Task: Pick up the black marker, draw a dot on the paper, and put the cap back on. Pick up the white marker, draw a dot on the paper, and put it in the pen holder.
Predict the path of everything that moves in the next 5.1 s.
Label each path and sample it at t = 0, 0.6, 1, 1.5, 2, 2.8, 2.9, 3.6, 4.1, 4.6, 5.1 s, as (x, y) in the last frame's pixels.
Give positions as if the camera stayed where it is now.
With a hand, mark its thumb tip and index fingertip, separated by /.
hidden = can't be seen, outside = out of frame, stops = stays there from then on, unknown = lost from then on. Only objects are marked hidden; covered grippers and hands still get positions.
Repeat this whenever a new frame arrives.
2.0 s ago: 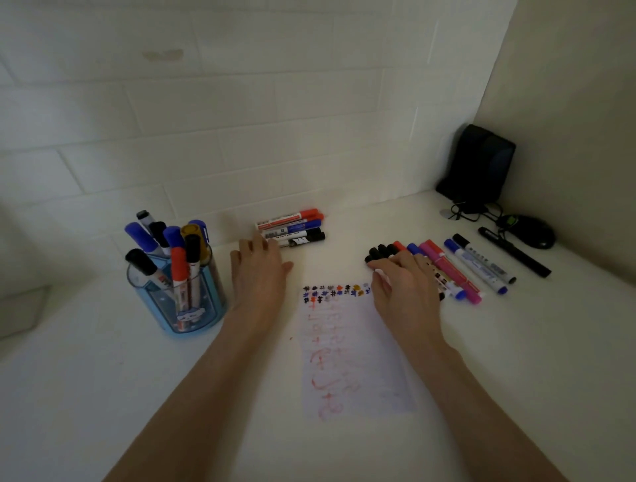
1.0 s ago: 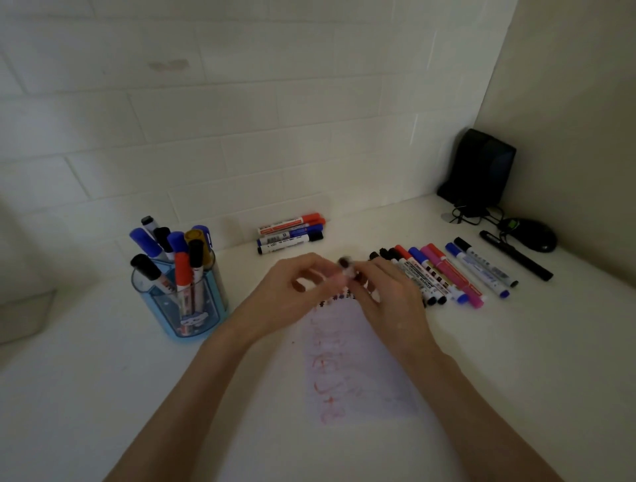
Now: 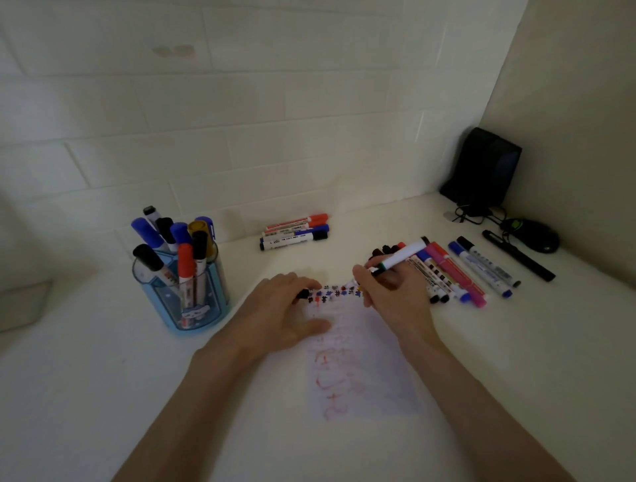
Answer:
slim black marker: (395, 259) (375, 273) (379, 271) (397, 264) (380, 268) (361, 273) (360, 273) (372, 275) (398, 269) (395, 270) (404, 278)
slim black marker cap: (303, 294) (306, 300) (306, 300) (306, 289) (313, 286) (316, 284) (313, 281) (389, 289) (412, 283) hidden hidden
white marker with black cap: (294, 241) (294, 241) (294, 241) (294, 241) (294, 241) (294, 241) (294, 241) (294, 241) (294, 241) (307, 253) (327, 260)
wide black marker cap: (320, 236) (320, 236) (320, 236) (320, 236) (320, 236) (320, 236) (320, 236) (320, 236) (320, 236) (327, 249) (347, 248)
blue marker: (296, 234) (296, 234) (296, 234) (296, 234) (296, 234) (296, 234) (296, 234) (296, 234) (296, 234) (310, 246) (303, 255)
blue marker cap: (321, 229) (321, 229) (321, 229) (321, 229) (321, 229) (321, 229) (321, 229) (321, 229) (321, 229) (330, 241) (329, 247)
left hand: (332, 319)/(323, 285) (339, 334)/(324, 298) (339, 335)/(323, 298) (312, 299)/(316, 287) (316, 294)/(314, 284) (316, 290)/(322, 284) (315, 287)/(322, 280) (339, 318)/(329, 296) (316, 274)/(310, 258) (298, 253)/(289, 242) (326, 263)/(314, 266)
right hand: (359, 269)/(365, 270) (342, 285)/(346, 291) (346, 282)/(351, 289) (359, 273)/(360, 275) (346, 276)/(349, 271) (352, 266)/(335, 273) (351, 267)/(335, 272) (376, 285)/(391, 289) (397, 272)/(402, 268) (392, 272)/(394, 266) (364, 281)/(361, 252)

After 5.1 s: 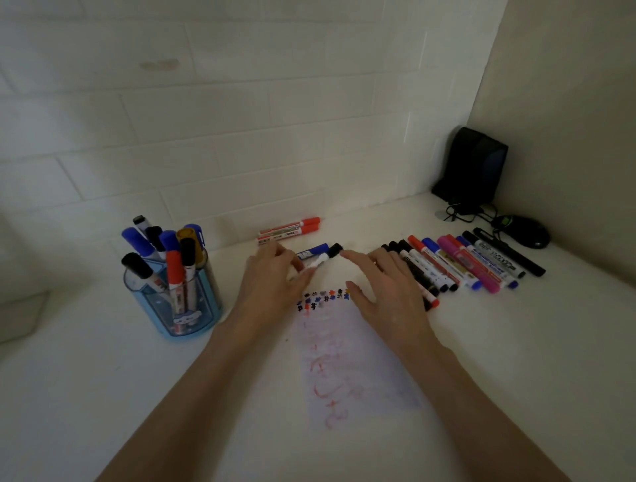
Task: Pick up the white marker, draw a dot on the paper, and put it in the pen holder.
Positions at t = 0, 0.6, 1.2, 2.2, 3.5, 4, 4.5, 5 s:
slim black marker: (393, 278) (405, 288) stops
white marker with black cap: (316, 262) (355, 271) (355, 269) (367, 273) (360, 281) (388, 261) (373, 264) (362, 269)
wide black marker cap: (335, 250) (313, 286) hidden (298, 305) (296, 305) (292, 283) (299, 281) (305, 284)
left hand: (316, 266)/(305, 269) (324, 288)/(329, 298) (324, 287)/(331, 308) (333, 332)/(321, 294) (332, 335)/(319, 295) (305, 296)/(306, 278) (304, 288)/(305, 279) (308, 290)/(312, 280)
right hand: (354, 282)/(350, 254) (334, 273)/(328, 282) (330, 275)/(324, 289) (337, 278)/(340, 293) (339, 287)/(350, 301) (362, 262)/(362, 259) (358, 264)/(355, 261) (344, 271)/(341, 269)

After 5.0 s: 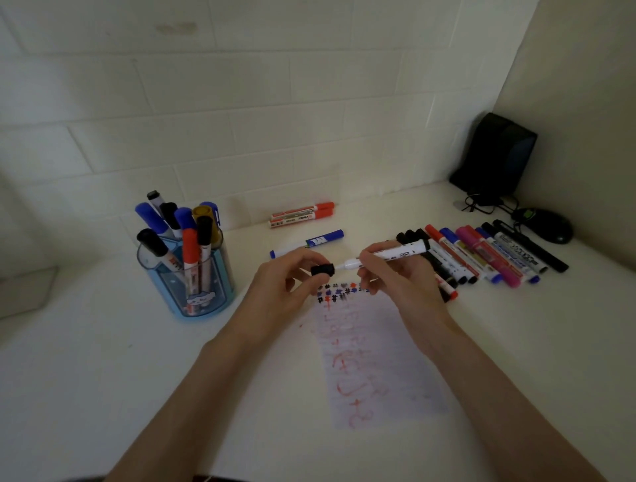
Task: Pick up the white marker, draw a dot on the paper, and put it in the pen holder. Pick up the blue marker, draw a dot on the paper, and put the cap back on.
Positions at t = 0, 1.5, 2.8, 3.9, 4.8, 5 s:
white marker with black cap: (384, 256) (272, 225) (400, 259) hidden (385, 262) (385, 262)
wide black marker cap: (323, 269) (252, 189) (388, 247) hidden (374, 252) (374, 252)
blue marker: (307, 244) (307, 244) (315, 248) (386, 246) (395, 265) (393, 266)
blue marker cap: (334, 236) (334, 236) (339, 237) (352, 269) (320, 283) (319, 283)
left hand: (325, 276)/(329, 266) (267, 204)/(262, 177) (294, 252)/(295, 244) (346, 269)/(348, 286) (348, 315)/(334, 280) (347, 315)/(333, 279)
right hand: (363, 258)/(360, 255) (361, 259)/(355, 252) (406, 270)/(410, 261) (365, 248)/(363, 266) (366, 268)/(370, 281) (363, 271)/(367, 284)

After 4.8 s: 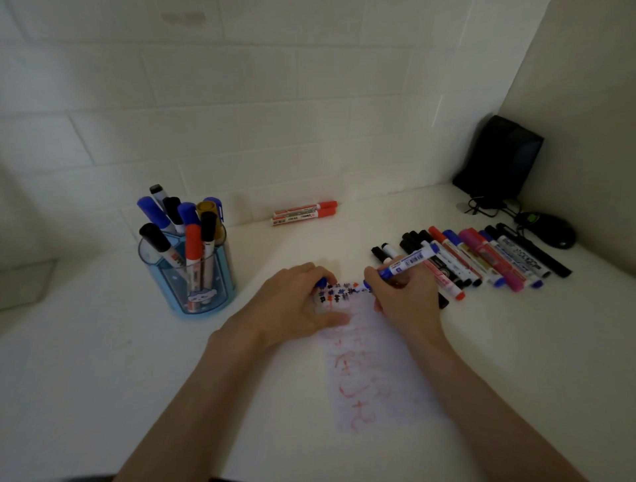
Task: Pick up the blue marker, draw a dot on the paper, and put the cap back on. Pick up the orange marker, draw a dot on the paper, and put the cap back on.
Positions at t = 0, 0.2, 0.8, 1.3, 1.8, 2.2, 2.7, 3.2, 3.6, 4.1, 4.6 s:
blue marker: (399, 266) (397, 267) (397, 266) (411, 261) (393, 260) (379, 262) (404, 240) (389, 268) (409, 266) (411, 270) (417, 283)
blue marker cap: (322, 282) (321, 283) (319, 283) (322, 271) (331, 270) (330, 269) (364, 260) (397, 282) (412, 280) (409, 280) hidden
orange marker: (304, 217) (304, 217) (304, 217) (304, 217) (304, 217) (304, 217) (304, 217) (304, 217) (308, 216) (324, 245) (335, 256)
orange marker cap: (327, 212) (327, 212) (327, 212) (327, 212) (327, 212) (327, 212) (327, 212) (327, 212) (328, 212) (347, 240) (357, 254)
orange whiteboard marker: (305, 210) (305, 210) (305, 210) (305, 210) (305, 210) (305, 210) (305, 210) (305, 210) (309, 209) (324, 238) (325, 251)
orange marker cap: (328, 205) (328, 205) (328, 205) (328, 205) (328, 205) (328, 205) (328, 205) (328, 205) (330, 205) (347, 233) (351, 248)
left hand: (350, 316)/(337, 279) (350, 316)/(336, 279) (350, 316)/(336, 280) (325, 276)/(335, 254) (335, 275)/(336, 266) (335, 274)/(339, 265) (360, 273)/(352, 243) (339, 293)/(328, 279) (302, 224)/(299, 199) (332, 243)/(314, 233) (336, 255)/(331, 249)
right hand: (370, 268)/(374, 282) (366, 271)/(370, 285) (365, 275)/(372, 287) (375, 258)/(381, 266) (357, 265)/(360, 262) (375, 249)/(354, 260) (397, 237)/(376, 243) (385, 280)/(398, 278) (403, 277)/(401, 265) (403, 274)/(400, 260) (397, 268)/(396, 255)

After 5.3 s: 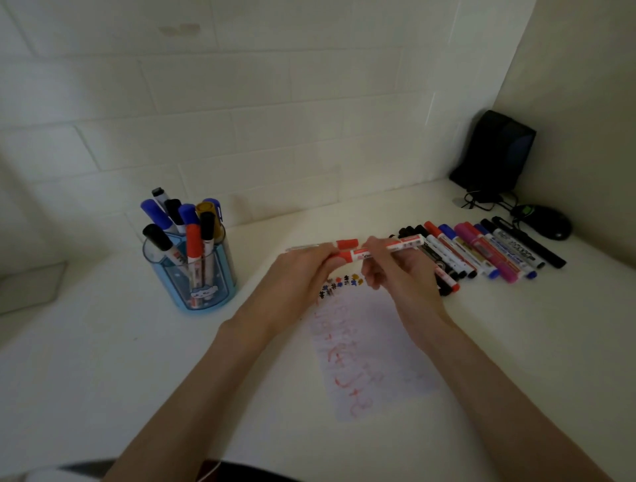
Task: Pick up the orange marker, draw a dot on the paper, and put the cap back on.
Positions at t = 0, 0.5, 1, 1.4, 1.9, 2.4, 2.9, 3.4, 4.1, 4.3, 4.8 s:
orange marker: (382, 248) (379, 252) (429, 223) (383, 253) (375, 262) (373, 262) (374, 262) (385, 251) (354, 262) (353, 267) (378, 264)
orange marker cap: (343, 257) (341, 270) (306, 255) (305, 284) (305, 287) (305, 287) (305, 287) (312, 272) (314, 269) (313, 273) (353, 254)
left hand: (341, 259)/(343, 254) (340, 264)/(339, 291) (309, 253)/(304, 284) (331, 306)/(322, 277) (336, 312)/(326, 278) (335, 311)/(326, 278) (334, 313)/(326, 279) (319, 281)/(317, 271) (313, 272)/(322, 265) (315, 275)/(326, 272) (287, 261)/(284, 231)
right hand: (373, 238)/(362, 250) (368, 240)/(360, 263) (422, 213)/(403, 234) (358, 253)/(362, 264) (353, 268)/(355, 275) (352, 272)/(355, 280) (354, 271)/(358, 282) (362, 250)/(365, 248) (355, 247)/(334, 257) (352, 252)/(333, 259) (383, 267)/(396, 271)

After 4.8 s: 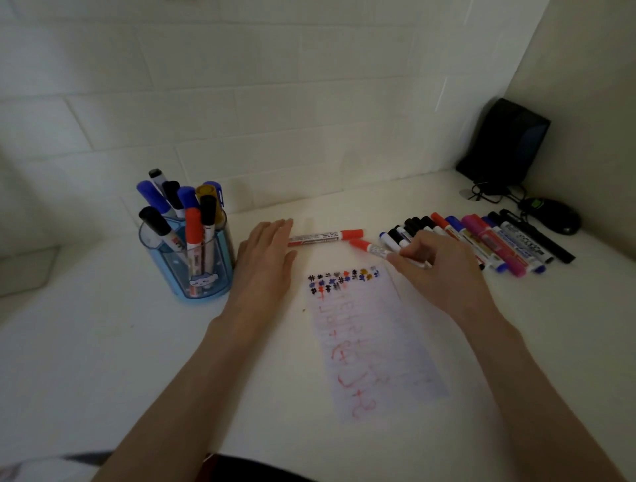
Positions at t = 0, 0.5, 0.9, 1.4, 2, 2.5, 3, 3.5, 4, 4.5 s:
orange marker cap: (360, 244) (378, 239) stops
orange whiteboard marker: (326, 238) (329, 236) (396, 231) (386, 235) (414, 234) (382, 256) (380, 257) (382, 257) (393, 242) (366, 254)
orange marker cap: (352, 235) (357, 234) (354, 249) (344, 257) (310, 286) (306, 276) (306, 276) (305, 276) (314, 254) (319, 260)
scribbled sheet of paper: (370, 341) (370, 341) (370, 341) (370, 341) (364, 364) (369, 345) stops
left hand: (290, 249)/(287, 218) (316, 236)/(316, 224) (353, 265)/(350, 230) (347, 260)/(341, 276) (340, 318)/(333, 287) (336, 303)/(324, 276) (336, 304)/(324, 275) (335, 303)/(324, 273) (317, 262)/(319, 255) (317, 265)/(325, 260)
right hand: (390, 258)/(403, 262) (379, 263)/(379, 223) (371, 234)/(368, 236) (355, 241)/(349, 257) (387, 238)/(382, 243) (359, 262)/(359, 272) (355, 267)/(357, 273) (357, 266)/(360, 275) (370, 244)/(374, 238) (353, 253)/(348, 250)

